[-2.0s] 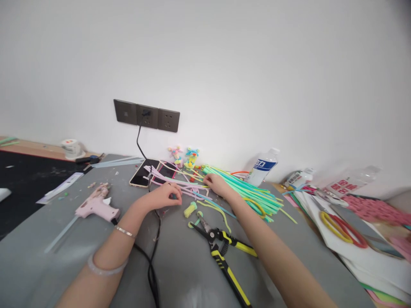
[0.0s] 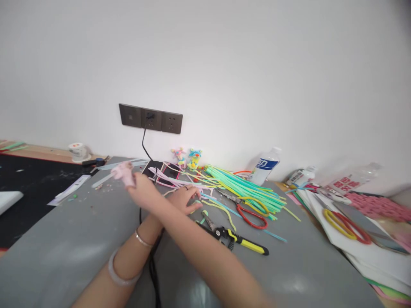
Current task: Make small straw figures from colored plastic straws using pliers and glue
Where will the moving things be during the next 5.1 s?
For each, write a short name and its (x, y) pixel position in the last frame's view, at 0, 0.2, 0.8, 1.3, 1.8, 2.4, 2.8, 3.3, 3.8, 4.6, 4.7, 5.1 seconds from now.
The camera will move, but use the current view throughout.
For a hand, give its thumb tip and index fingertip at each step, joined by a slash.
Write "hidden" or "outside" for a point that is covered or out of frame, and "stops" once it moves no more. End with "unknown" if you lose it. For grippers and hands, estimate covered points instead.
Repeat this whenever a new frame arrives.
pink hot glue gun: (124, 174) (165, 162) (242, 215) (232, 228) (228, 224) (226, 223) (226, 223) (225, 224) stops
small yellow and green rolled straw figure: (195, 208) (195, 208) (195, 208) (195, 207) (202, 191) stops
left hand: (200, 205)/(200, 200) (205, 221)/(211, 206) (196, 201)/(188, 201) (192, 208)/(190, 208) (198, 193)/(198, 190) (200, 195)/(201, 190) (199, 194)/(201, 190) (199, 194)/(202, 190) (198, 194)/(201, 190) stops
right hand: (127, 188)/(128, 181) (160, 170)/(159, 167) (228, 223)/(225, 221) (222, 238)/(216, 245) (221, 236)/(212, 244) (220, 234)/(210, 226) (219, 234)/(210, 227) (219, 235)/(209, 228) (218, 235)/(209, 227) (217, 238)/(212, 251) (217, 238)/(211, 250) (216, 237)/(209, 232)

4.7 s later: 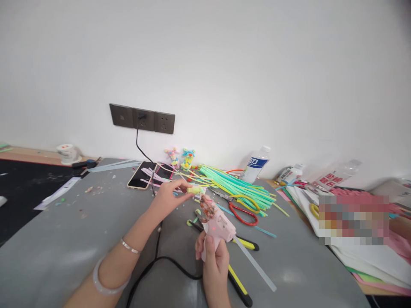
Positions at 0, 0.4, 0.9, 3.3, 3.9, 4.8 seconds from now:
pink hot glue gun: (216, 225) (216, 225) (216, 225) (91, 213) stops
small yellow and green rolled straw figure: (195, 191) (195, 190) (195, 190) (187, 163) (186, 174) (187, 180)
left hand: (193, 194)/(191, 189) (193, 194)/(190, 191) (193, 194)/(190, 191) (189, 168)/(181, 164) (186, 177)/(183, 172) (186, 182)/(184, 178)
right hand: (208, 236)/(203, 248) (208, 235)/(201, 231) (207, 235)/(200, 228) unknown

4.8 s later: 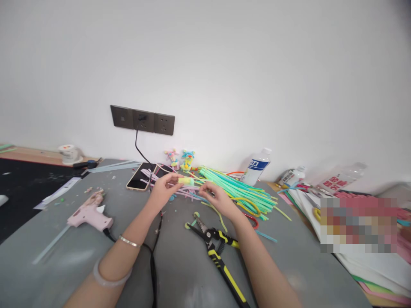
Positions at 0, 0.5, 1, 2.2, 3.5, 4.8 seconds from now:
small yellow and green rolled straw figure: (186, 181) (191, 191) (191, 193) (192, 193) (185, 180) (189, 184)
left hand: (184, 184)/(183, 179) (188, 192)/(191, 188) (189, 195)/(193, 189) (189, 195)/(194, 189) (184, 184)/(181, 180) (188, 187)/(185, 185)
right hand: (200, 191)/(200, 195) (200, 190)/(199, 193) (197, 193)/(196, 196) (197, 192)/(199, 195) (179, 209)/(178, 209) (198, 187)/(199, 191)

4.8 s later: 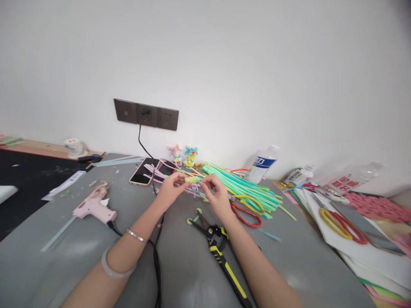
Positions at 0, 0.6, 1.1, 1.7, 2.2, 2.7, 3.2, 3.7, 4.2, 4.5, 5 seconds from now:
right hand: (202, 183)/(202, 187) (200, 183)/(202, 186) (205, 178)/(208, 182) (209, 177)/(207, 182) (210, 176)/(207, 180) (212, 175)/(211, 184) (211, 175)/(208, 182) (215, 175)/(214, 182) (216, 174)/(213, 181) (214, 175)/(211, 180) (202, 181)/(202, 179)

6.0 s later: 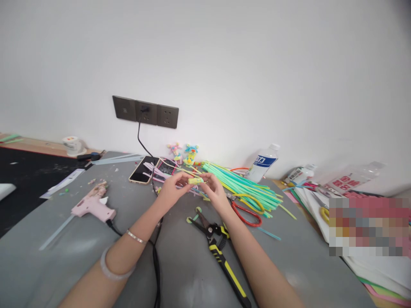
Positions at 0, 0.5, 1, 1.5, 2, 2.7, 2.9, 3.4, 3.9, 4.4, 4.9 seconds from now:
left hand: (195, 184)/(194, 180) (195, 184)/(194, 180) (194, 184)/(192, 180) (196, 185)/(193, 181) (195, 185)/(192, 183) (194, 184)/(193, 183) (194, 184)/(193, 183) (194, 184)/(196, 182) (194, 186)/(195, 185) (189, 179)/(190, 176) (181, 170)/(180, 175)

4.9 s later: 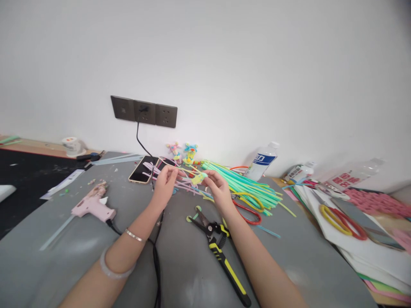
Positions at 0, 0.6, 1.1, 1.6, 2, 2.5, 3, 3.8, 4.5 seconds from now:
small yellow and green rolled straw figure: (199, 179) (197, 181) (197, 181) (197, 178) (196, 177) (199, 182) (198, 183) (197, 183) (190, 191)
left hand: (180, 169)/(179, 174) (194, 180)/(193, 182) (177, 168)/(178, 175) (178, 168)/(174, 170) (195, 182)/(192, 178) (199, 192)/(193, 185) (201, 193)/(201, 187) (199, 191)/(199, 188) (190, 193)/(185, 194)
right hand: (205, 177)/(204, 174) (202, 179)/(200, 175) (202, 178)/(199, 176) (204, 179)/(203, 175) (201, 179)/(202, 175) (204, 177)/(199, 173) (206, 176)/(197, 174) (204, 178)/(200, 176) (218, 256)/(221, 258)

